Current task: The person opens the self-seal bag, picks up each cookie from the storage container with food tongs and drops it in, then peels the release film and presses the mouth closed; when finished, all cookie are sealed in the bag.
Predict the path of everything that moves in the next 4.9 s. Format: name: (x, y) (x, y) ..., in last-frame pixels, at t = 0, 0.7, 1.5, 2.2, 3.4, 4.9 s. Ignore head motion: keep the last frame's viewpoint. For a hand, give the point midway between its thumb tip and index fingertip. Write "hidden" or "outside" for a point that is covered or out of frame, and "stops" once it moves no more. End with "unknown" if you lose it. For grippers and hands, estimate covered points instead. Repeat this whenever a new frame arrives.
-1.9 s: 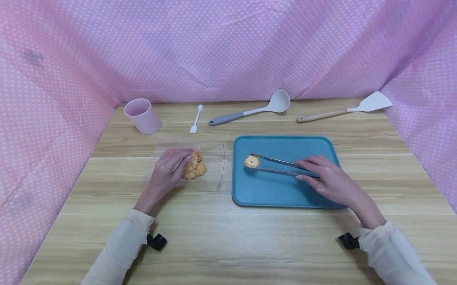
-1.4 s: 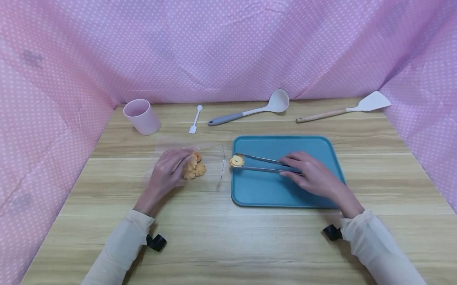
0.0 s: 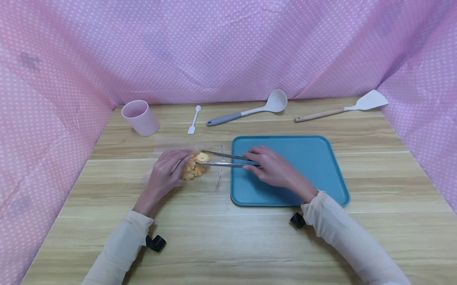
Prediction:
metal food tongs: (238, 162) (230, 160) (240, 162) (289, 163) (364, 166) (369, 178)
right hand: (241, 163) (230, 161) (245, 164) (294, 168) (372, 174) (375, 177)

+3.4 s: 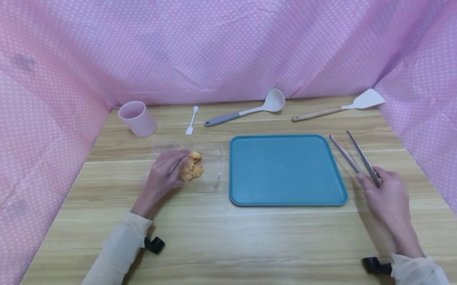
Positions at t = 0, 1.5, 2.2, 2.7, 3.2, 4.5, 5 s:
metal food tongs: (361, 165) (366, 177) (372, 186) stops
clear self-seal bag with cookies: (187, 166) (187, 167) (187, 167) (187, 167) (189, 166) (194, 163) (204, 154)
left hand: (185, 158) (184, 158) (185, 158) (185, 158) (188, 157) (202, 133) (172, 116)
right hand: (369, 173) (373, 175) (253, 182) (206, 183) (202, 184) (213, 180) (238, 152)

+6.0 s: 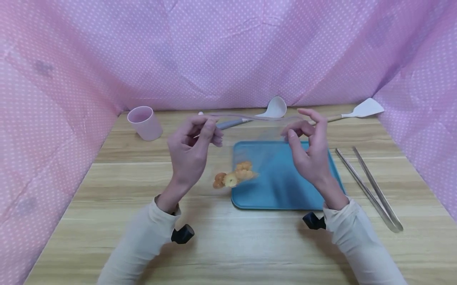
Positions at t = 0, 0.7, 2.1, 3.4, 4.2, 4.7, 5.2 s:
round pale cookie: (230, 180) (235, 190) (231, 187) (209, 181) (208, 185) (201, 181) (203, 180)
clear self-seal bag with cookies: (241, 152) (242, 162) (245, 162) (227, 157) (226, 160) (222, 158) (221, 157)
thin clear release film strip: (250, 117) (261, 117) (249, 119) (322, 121) (365, 159) (375, 156) (370, 166)
left hand: (214, 120) (238, 128) (244, 127) (194, 118) (196, 122) (191, 121) (191, 122)
right hand: (296, 118) (243, 121) (252, 114) (365, 110) (395, 132) (400, 140) (396, 151)

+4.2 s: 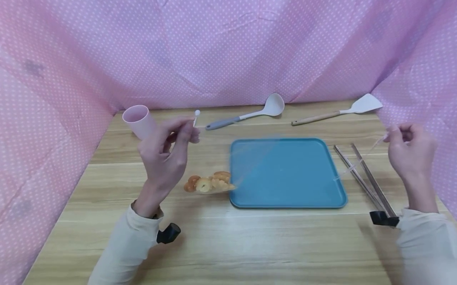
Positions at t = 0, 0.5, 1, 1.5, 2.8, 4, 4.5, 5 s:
round pale cookie: (204, 186) (196, 182) (198, 181) (198, 184) (202, 183) (231, 172) (243, 182) (245, 185)
clear self-seal bag with cookies: (221, 160) (217, 158) (217, 157) (217, 158) (219, 158) (241, 151) (250, 157) (251, 159)
thin clear release film strip: (364, 156) (373, 153) (368, 163) (362, 169) (361, 175) stops
right hand: (394, 128) (399, 137) (395, 147) (394, 151) (370, 137) (295, 132) (301, 125) (311, 130)

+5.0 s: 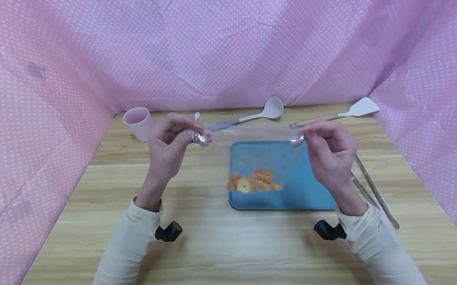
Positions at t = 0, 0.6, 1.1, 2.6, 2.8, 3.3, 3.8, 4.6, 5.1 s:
round pale cookie: (244, 185) (241, 177) (238, 179) (235, 188) (231, 188) (225, 185) stops
clear self-seal bag with cookies: (250, 160) (250, 154) (248, 156) (242, 168) (239, 166) (236, 164) (237, 164) (238, 166) (234, 164)
left hand: (193, 129) (202, 126) (204, 122) (230, 141) (222, 138) (211, 137) (204, 133) (201, 133) (195, 133)
right hand: (308, 132) (306, 132) (303, 126) (244, 152) (252, 153) (268, 158) (281, 161) (286, 161) (282, 157)

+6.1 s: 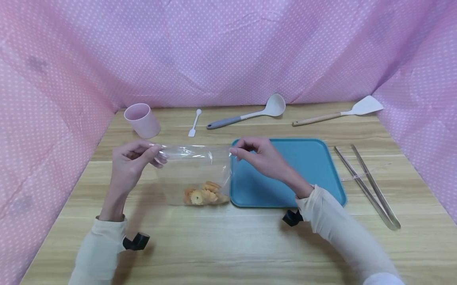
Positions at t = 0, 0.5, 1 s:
clear self-seal bag with cookies: (196, 174) (198, 165) (199, 163)
left hand: (156, 149) (164, 135) (173, 132)
right hand: (232, 155) (224, 138) (224, 137)

